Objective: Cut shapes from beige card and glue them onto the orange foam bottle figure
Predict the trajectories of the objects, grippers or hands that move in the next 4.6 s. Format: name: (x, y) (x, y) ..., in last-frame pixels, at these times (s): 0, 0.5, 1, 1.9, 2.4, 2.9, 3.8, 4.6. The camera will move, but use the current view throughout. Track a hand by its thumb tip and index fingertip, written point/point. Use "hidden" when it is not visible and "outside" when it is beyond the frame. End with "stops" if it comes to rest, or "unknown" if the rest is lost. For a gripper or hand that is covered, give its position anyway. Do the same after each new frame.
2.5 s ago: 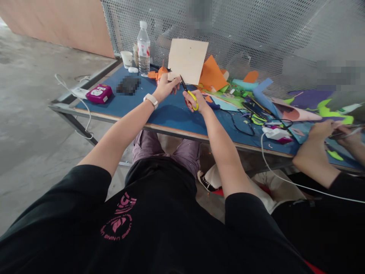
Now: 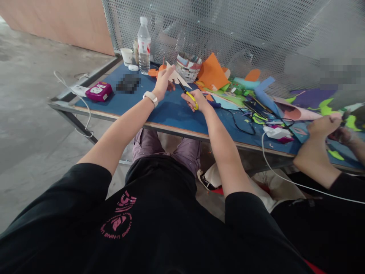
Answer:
beige card sheet: (179, 77) (180, 68) (168, 55) (184, 60) (185, 81) (181, 83) stops
yellow-handled scissors: (189, 95) (191, 91) (191, 91) (202, 80) (208, 80) (206, 81) (208, 80) (204, 82)
left hand: (175, 60)/(172, 76) (177, 60)/(174, 75) (173, 52)/(172, 71) (184, 71)/(181, 66) (184, 66)/(179, 73) (186, 80)/(180, 76) (181, 75)/(181, 73) (181, 81)/(180, 74)
right hand: (174, 91)/(189, 100) (178, 86)/(191, 98) (183, 82)/(190, 100) (191, 75)/(191, 86) (191, 76)/(200, 85) (190, 80)/(195, 88) (192, 74)/(197, 86) (194, 74)/(197, 89)

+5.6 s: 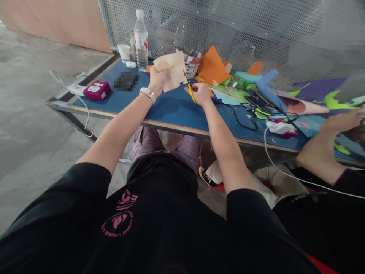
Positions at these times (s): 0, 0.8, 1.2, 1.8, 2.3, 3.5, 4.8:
beige card sheet: (171, 71) (173, 70) (173, 69) (173, 70) (173, 69) (175, 67) (179, 58)
left hand: (172, 64)/(170, 67) (175, 67)/(171, 65) (174, 69)/(171, 67) (171, 69)/(171, 66) (177, 61)/(171, 67) (169, 69)/(165, 49) (186, 48)/(195, 70)
right hand: (177, 86)/(196, 89) (177, 83)/(190, 91) (177, 79)/(186, 90) (176, 79)/(186, 90) (176, 79)/(184, 88) (178, 76)/(186, 89) (178, 75)/(184, 87)

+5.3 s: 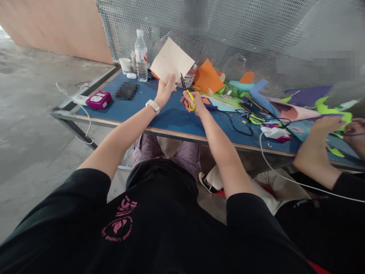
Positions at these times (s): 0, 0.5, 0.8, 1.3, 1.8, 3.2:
left hand: (177, 63)/(176, 81) (176, 55)/(186, 81) (177, 66)/(179, 77) (182, 72)/(178, 74) (180, 70)/(178, 74) (185, 69)/(178, 76)
right hand: (176, 87)/(182, 100) (174, 85)/(183, 100) (178, 84)/(185, 101) (180, 84)/(185, 102) (182, 83)/(186, 103) (180, 87)/(185, 103)

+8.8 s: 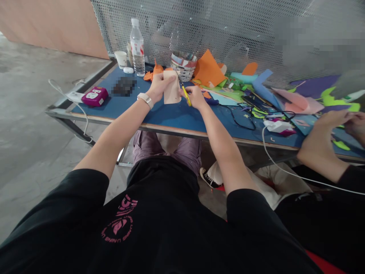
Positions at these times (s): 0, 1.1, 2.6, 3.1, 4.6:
left hand: (178, 71)/(173, 78) (183, 69)/(173, 79) (174, 77)/(169, 80) (178, 74)/(169, 82) (176, 81)/(170, 84)
right hand: (171, 87)/(182, 95) (171, 84)/(182, 97) (173, 85)/(183, 93) (177, 86)/(186, 96) (177, 90)/(188, 100)

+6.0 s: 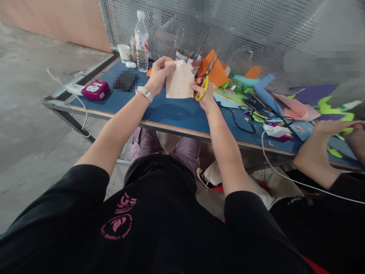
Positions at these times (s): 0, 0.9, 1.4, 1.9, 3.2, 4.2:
yellow-handled scissors: (206, 79) (193, 87) (186, 90) (186, 90) (183, 88) (182, 87)
left hand: (182, 61)/(171, 68) (177, 71)/(172, 72) (176, 70)/(173, 73) (186, 64)/(174, 77) (184, 63)/(174, 76) (182, 68)/(172, 79)

